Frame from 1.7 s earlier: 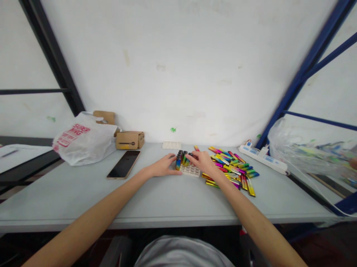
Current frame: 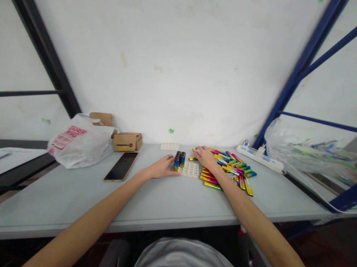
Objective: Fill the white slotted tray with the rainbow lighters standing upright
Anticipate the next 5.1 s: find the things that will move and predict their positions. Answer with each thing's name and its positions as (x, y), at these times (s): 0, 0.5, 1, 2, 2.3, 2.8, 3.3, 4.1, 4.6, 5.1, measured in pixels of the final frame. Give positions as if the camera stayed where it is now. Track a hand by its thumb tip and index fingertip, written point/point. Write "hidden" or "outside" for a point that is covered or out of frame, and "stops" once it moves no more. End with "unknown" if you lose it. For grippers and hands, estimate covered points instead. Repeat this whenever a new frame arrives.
red and gold lighter: (195, 151) (195, 152) (196, 148) (195, 156) (195, 156) (189, 159) (183, 162) stops
green and gold lighter: (193, 159) (193, 159) (193, 159) hidden hidden hidden hidden (200, 158) (197, 154) (194, 152)
right hand: (195, 152)/(196, 150) (197, 153)/(199, 156) (198, 147)/(198, 145) (193, 148)/(196, 159) (194, 146)/(195, 159) (186, 151)/(189, 155) (179, 163)/(184, 163) (195, 160)/(198, 155) (195, 154)/(194, 149) (191, 149)/(190, 146)

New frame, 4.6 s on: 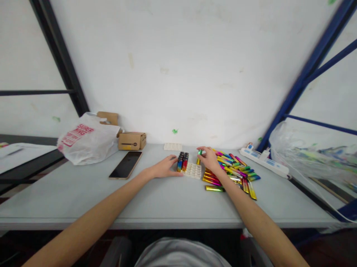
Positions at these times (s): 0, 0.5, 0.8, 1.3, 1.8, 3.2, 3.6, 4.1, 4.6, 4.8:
green and gold lighter: (200, 155) (197, 153) (198, 152) (201, 154) (193, 159) (184, 166) stops
red and gold lighter: hidden hidden hidden hidden hidden hidden hidden (208, 158) (207, 147) (203, 147)
right hand: (198, 155)/(196, 150) (194, 150)/(193, 147) (195, 148)/(194, 149) (196, 151)/(200, 159) (188, 155)/(191, 160) (205, 148)/(205, 152) (212, 154)/(212, 155) (208, 160)/(209, 161) (208, 147)/(206, 150) (204, 145)/(204, 149)

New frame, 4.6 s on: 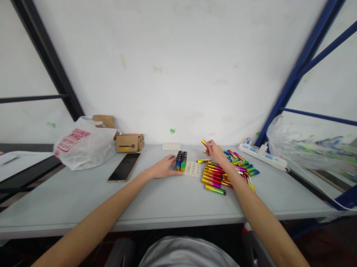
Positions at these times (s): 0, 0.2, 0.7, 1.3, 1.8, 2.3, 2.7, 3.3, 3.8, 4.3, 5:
red and gold lighter: (205, 145) (201, 145) (200, 154) (201, 151) (198, 153) (191, 156) (190, 158) (190, 157) (187, 158) stops
red and gold lighter: hidden hidden hidden hidden hidden hidden hidden hidden (212, 171) (208, 166) (202, 151)
right hand: (206, 145)/(205, 148) (202, 143)/(202, 147) (194, 148)/(197, 153) (195, 149)/(200, 156) (193, 151)/(198, 157) (190, 152)/(192, 158) (190, 156)/(191, 159) (189, 161)/(190, 160) (215, 175)/(216, 176) (212, 166)/(213, 169) (198, 144)/(200, 148)

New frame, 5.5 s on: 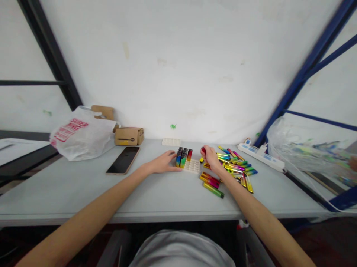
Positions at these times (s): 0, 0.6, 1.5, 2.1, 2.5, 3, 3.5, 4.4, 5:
red and gold lighter: (199, 151) (194, 155) (189, 157) (189, 158) (189, 158) (189, 158) (189, 158) (189, 158) hidden
green and gold lighter: (214, 191) (214, 191) (214, 191) (214, 191) (213, 189) (223, 177) (202, 148) (200, 149) (188, 157)

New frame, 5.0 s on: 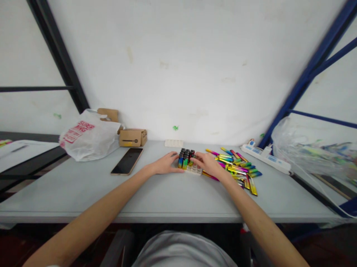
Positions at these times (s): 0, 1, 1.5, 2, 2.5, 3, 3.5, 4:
magenta and gold lighter: (213, 153) (212, 153) (213, 148) (208, 151) (206, 153) (206, 153) (198, 157) (192, 162)
right hand: (191, 159)/(194, 164) (213, 152)/(213, 153) (212, 143)/(215, 140) (205, 146)/(204, 145) (199, 149)/(205, 158) (199, 151)/(205, 159) (195, 155)/(195, 157) (192, 162)/(193, 165)

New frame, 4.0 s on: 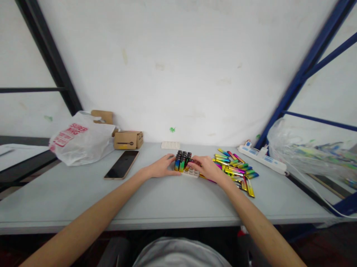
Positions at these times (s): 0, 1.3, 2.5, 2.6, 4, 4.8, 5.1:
blue and gold lighter: (223, 152) (221, 152) (202, 155) (203, 155) (195, 160) (187, 166) (187, 166)
right hand: (189, 164)/(190, 167) (221, 152)/(218, 151) (197, 153)/(200, 161) (196, 153)/(200, 161) (191, 158)/(196, 166) (197, 154)/(203, 164) (225, 151)/(225, 153)

